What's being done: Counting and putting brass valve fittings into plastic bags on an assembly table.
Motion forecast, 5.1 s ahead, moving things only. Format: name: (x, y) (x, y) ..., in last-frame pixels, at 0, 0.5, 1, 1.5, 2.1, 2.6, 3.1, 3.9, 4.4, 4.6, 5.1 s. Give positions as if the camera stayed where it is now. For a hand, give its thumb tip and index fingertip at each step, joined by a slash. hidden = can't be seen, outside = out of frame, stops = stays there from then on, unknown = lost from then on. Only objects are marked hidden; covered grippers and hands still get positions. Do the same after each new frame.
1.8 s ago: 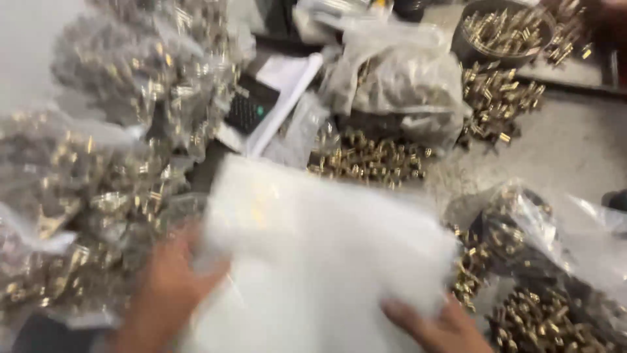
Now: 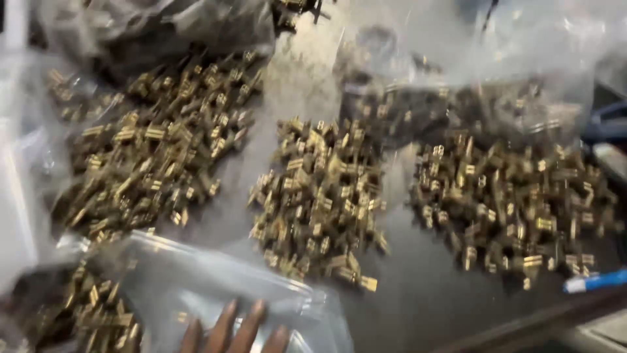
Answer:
clear plastic bag: (230, 299) (226, 322) outside outside outside outside outside outside outside outside (572, 350)
left hand: (284, 350)/(280, 310) outside/(288, 319) outside outside outside outside/(108, 340) unknown

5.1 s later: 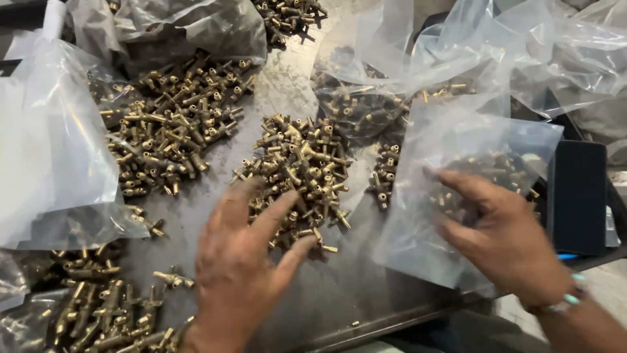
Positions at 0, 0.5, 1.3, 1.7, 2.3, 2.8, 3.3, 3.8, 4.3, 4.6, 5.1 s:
clear plastic bag: (460, 191) (442, 175) (442, 172) (444, 170) (445, 169) (424, 190) (408, 197) (419, 205) (399, 209) (397, 211) (477, 185)
handful of brass valve fittings: hidden (284, 275) (270, 278) (269, 275) (280, 285) (263, 285) (371, 250) (345, 182) (370, 213) (363, 206) hidden
left hand: (308, 238)/(292, 194) (292, 315)/(267, 232) (265, 285)/(257, 240) (276, 288)/(274, 259) (305, 317)/(275, 232) (282, 294)/(275, 276) (395, 271)/(395, 213) (369, 191)/(353, 159) (350, 252)/(369, 207) (335, 236)/(336, 237) (391, 194)/(382, 166)
right hand: (432, 225)/(423, 181) (411, 210)/(421, 169) (412, 205)/(420, 167) (413, 203)/(422, 167) (412, 203)/(422, 168) (408, 226)/(409, 179) (365, 257)/(356, 231) (355, 263)/(377, 175) (376, 241)/(392, 174) (404, 223)/(402, 171) (560, 159)/(552, 104)

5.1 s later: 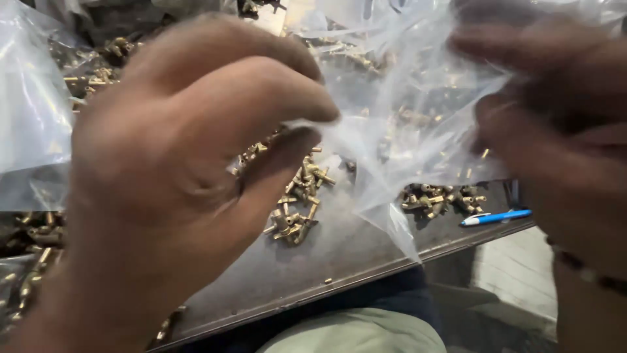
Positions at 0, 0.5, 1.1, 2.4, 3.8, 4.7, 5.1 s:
clear plastic bag: (411, 127) (409, 160) (389, 184) (386, 182) (377, 176) (390, 161) (398, 171)
handful of brass valve fittings: hidden (275, 221) (224, 266) (236, 271) (356, 170) hidden hidden
left hand: (320, 135)/(305, 103) (275, 266)/(284, 229) (188, 276)/(175, 231) (261, 295)/(240, 222) (363, 188)/(363, 153) (359, 165)/(361, 113) (232, 216)/(220, 166)
right hand: (495, 102)/(483, 45) (446, 145)/(446, 100) (397, 193)/(408, 152) (391, 195)/(409, 147) (378, 221)/(382, 94) (421, 184)/(423, 73) (444, 172)/(467, 87)

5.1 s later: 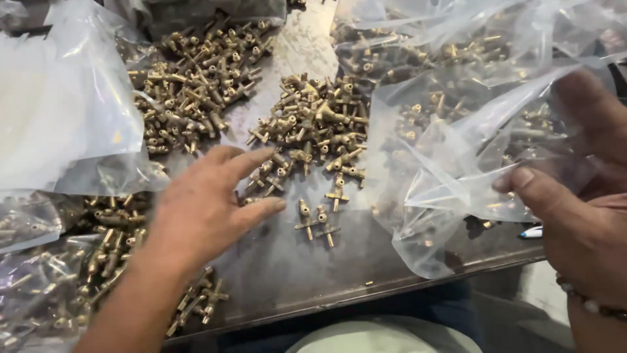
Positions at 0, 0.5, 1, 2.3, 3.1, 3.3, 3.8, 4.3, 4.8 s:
clear plastic bag: (460, 167) (455, 164) (451, 169) (424, 173) (447, 169) (441, 172) (434, 187) stops
handful of brass valve fittings: (294, 201) (294, 201) (278, 239) (255, 206) hidden hidden hidden hidden hidden
handful of brass valve fittings: hidden hidden hidden hidden (288, 142) (286, 152) (260, 206) (254, 214) (281, 202)
left hand: (277, 199)/(268, 148) (262, 230)/(262, 199) (253, 264)/(243, 247) (278, 196)/(283, 177) (303, 141)/(299, 97) (295, 177)/(295, 149) (229, 226)/(229, 180) (243, 231)/(236, 193) (310, 218)/(271, 177)
right hand: (517, 172)/(562, 75) (508, 176)/(543, 94) (502, 176)/(535, 92) (469, 193)/(509, 69) (496, 173)/(545, 88) (491, 174)/(534, 97) (463, 196)/(507, 126) (458, 197)/(504, 128) (457, 198)/(503, 130)

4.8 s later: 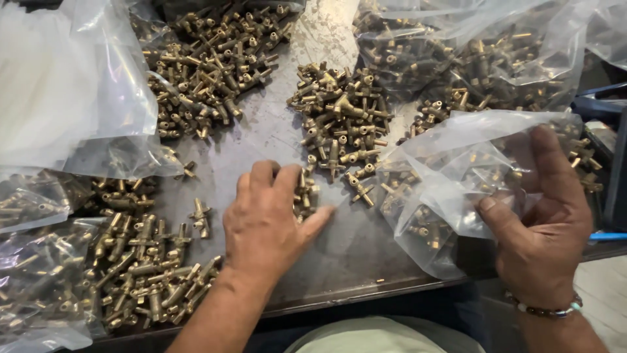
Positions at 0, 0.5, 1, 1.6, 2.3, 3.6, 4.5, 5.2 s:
clear plastic bag: (458, 186) (473, 174) (495, 173) (531, 180) (470, 195) (486, 195) (497, 186) (473, 180)
handful of brass valve fittings: (302, 196) (278, 181) (521, 147) hidden hidden hidden hidden hidden
handful of brass valve fittings: hidden hidden hidden hidden (298, 210) (323, 235) (319, 247) (455, 199)
left hand: (330, 213)/(293, 171) (305, 196)/(299, 173) (535, 174)/(520, 112) (375, 161)/(368, 131) (249, 210)/(243, 174) (332, 242)/(324, 222) (326, 270)/(326, 241) (467, 224)/(466, 162)
right hand: (485, 199)/(538, 130) (503, 199)/(556, 91) (487, 207)/(532, 99) (588, 194)/outside (502, 208)/(557, 141) (519, 215)/(582, 132) (526, 233)/(602, 91) (479, 261)/(537, 120)

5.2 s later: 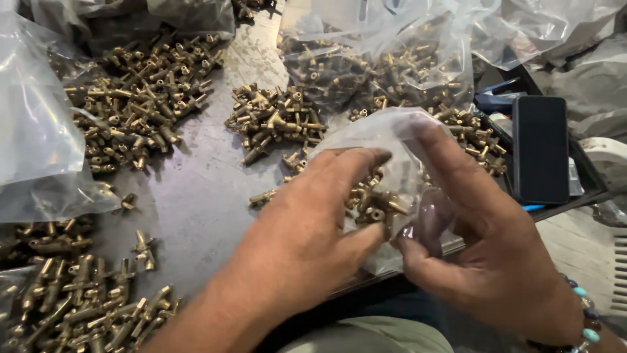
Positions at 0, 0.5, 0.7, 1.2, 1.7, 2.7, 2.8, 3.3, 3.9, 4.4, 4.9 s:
clear plastic bag: (387, 181) (411, 176) (416, 186) (400, 200) (398, 196) (398, 195) (400, 196) (417, 195) (405, 140) (426, 180) (405, 198)
handful of brass valve fittings: (372, 201) (374, 188) hidden hidden hidden hidden hidden hidden hidden hidden hidden
handful of brass valve fittings: hidden hidden hidden (255, 208) (248, 240) (248, 240) (248, 240) (263, 241) (431, 220) hidden hidden
handful of brass valve fittings: hidden hidden hidden hidden (300, 186) (300, 186) (300, 186) (300, 186) (300, 186) (300, 186) (287, 189)
left hand: (386, 222)/(379, 167) (319, 230)/(325, 222) (248, 135)/(242, 112) (254, 225)/(258, 192) (249, 271)/(236, 206) (236, 185)/(230, 170) (227, 196)/(223, 181) (281, 246)/(276, 233) (461, 234)/(454, 209) (300, 135)/(323, 118) (294, 217)/(292, 199)
right hand: (405, 254)/(426, 124) (447, 212)/(466, 85) (447, 192)/(493, 106) (423, 205)/(450, 153) (419, 202)/(442, 159) (421, 199)/(444, 158) (421, 199)/(444, 157) (460, 214)/(480, 143) (430, 253)/(450, 114) (478, 201)/(492, 113) (452, 216)/(451, 172)

